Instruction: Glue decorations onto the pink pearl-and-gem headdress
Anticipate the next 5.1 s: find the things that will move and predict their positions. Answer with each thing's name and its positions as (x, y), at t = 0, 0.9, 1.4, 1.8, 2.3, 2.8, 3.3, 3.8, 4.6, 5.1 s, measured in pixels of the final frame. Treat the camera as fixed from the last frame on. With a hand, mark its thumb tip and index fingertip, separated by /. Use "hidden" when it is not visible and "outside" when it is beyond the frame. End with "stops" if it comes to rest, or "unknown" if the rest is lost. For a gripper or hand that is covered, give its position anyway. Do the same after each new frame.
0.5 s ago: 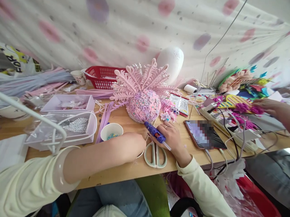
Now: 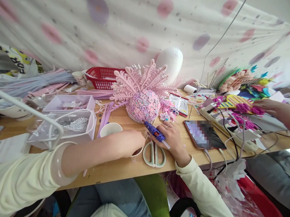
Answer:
blue hot glue gun: (155, 133) (169, 131) (170, 130) (170, 130) (169, 129) (168, 131) (163, 132) (162, 135) (148, 130) (148, 129)
left hand: (127, 148)/(131, 154) (140, 119)/(137, 122) (141, 118)/(139, 119) (142, 119)/(140, 119) (142, 116)/(141, 116) (107, 106)/(111, 109) (89, 100)/(100, 94) (104, 135)/(104, 142) (108, 137)/(112, 141) (103, 140)/(102, 143)
right hand: (151, 133)/(157, 135) (165, 132)/(168, 132) (165, 131)/(169, 133) (165, 131)/(170, 132) (164, 130)/(169, 132) (163, 131)/(165, 131) (159, 132)/(159, 131) (156, 135)/(157, 132) (145, 130)/(150, 133) (143, 129)/(150, 132)

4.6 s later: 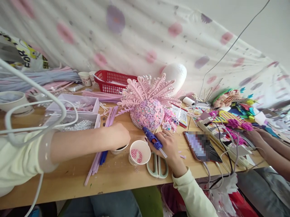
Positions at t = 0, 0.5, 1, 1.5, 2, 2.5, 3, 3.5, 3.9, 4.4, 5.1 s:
blue hot glue gun: (153, 139) (152, 138) (152, 138) (160, 141) (168, 141) (170, 141) (169, 141) (169, 141) (169, 140) (171, 141) (173, 136)
left hand: (114, 143)/(117, 148) (109, 147)/(112, 150) (112, 141)/(113, 153) (130, 120)/(133, 119) (135, 128)/(136, 123) (138, 124)/(140, 125) (139, 125)/(139, 125) (142, 126)/(140, 125) (141, 125)/(140, 125) (141, 119)/(136, 118) (129, 115)/(126, 117)
right hand: (149, 138)/(154, 142) (148, 137)/(154, 141) (148, 137)/(154, 141) (157, 140)/(159, 141) (163, 141)/(165, 141) (164, 141)/(167, 141) (164, 141)/(166, 140) (164, 140)/(166, 139) (165, 141)/(166, 140) (165, 141)/(167, 140) (168, 136)/(170, 139)

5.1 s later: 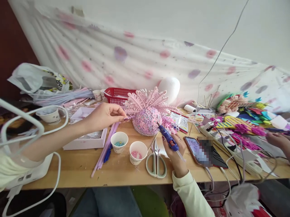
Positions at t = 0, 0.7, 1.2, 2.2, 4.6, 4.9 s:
blue hot glue gun: (168, 137) (171, 124) (165, 130) hidden (160, 145) (156, 144)
left hand: (127, 117)/(125, 119) (142, 108)/(141, 113) (134, 101)/(132, 109) (127, 111)/(128, 111) (91, 130)/(94, 143) (132, 155)/(136, 156)
right hand: (164, 138)/(166, 140) (173, 118)/(168, 120) (164, 123)/(162, 125) unknown

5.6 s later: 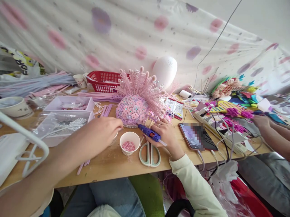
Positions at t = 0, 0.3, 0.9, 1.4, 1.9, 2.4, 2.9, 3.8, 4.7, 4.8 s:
blue hot glue gun: (150, 133) (150, 133) (152, 133) (157, 133) (167, 132) (165, 132) stops
right hand: (145, 136)/(151, 134) (145, 135)/(149, 133) (148, 136)/(154, 136) (153, 135)/(156, 135) (162, 133)/(164, 132) stops

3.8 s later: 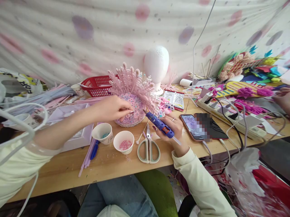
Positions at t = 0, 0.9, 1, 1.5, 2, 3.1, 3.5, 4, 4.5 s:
blue hot glue gun: (160, 125) (160, 125) (159, 125) (156, 127) (154, 128) (142, 129) (141, 128) (141, 129) (148, 130)
left hand: (130, 112)/(127, 120) (70, 89)/(66, 94) (38, 71)/(35, 82) (72, 102)/(76, 91) (93, 108)/(98, 106) (116, 148)/(119, 155) (107, 119)/(105, 126) (106, 113)/(110, 115) (121, 122)/(119, 124)
right hand: (156, 127)/(158, 126) (155, 127)/(156, 126) (155, 126)/(157, 126) (153, 128)/(154, 128) (152, 129)/(152, 128) (139, 130)/(142, 129) (137, 131)/(142, 130) (137, 131)/(141, 129) (144, 131)/(148, 131)

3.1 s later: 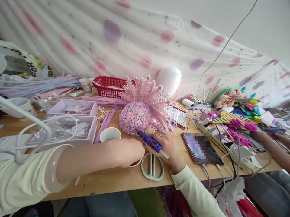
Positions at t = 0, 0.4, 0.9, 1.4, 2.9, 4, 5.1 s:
blue hot glue gun: (150, 141) (149, 141) (149, 141) (157, 144) (162, 144) (172, 138) (159, 126)
left hand: (124, 157)/(126, 166) (124, 126)/(119, 132) (121, 119)/(123, 121) (130, 130)/(127, 131) (132, 128)/(128, 127) (69, 92)/(75, 101) (62, 129)/(62, 136)
right hand: (148, 142)/(150, 142) (145, 142)/(149, 142) (145, 143)/(149, 141) (153, 144)/(157, 145) (158, 144)/(160, 143) (172, 131)/(166, 139) (159, 118)/(158, 130)

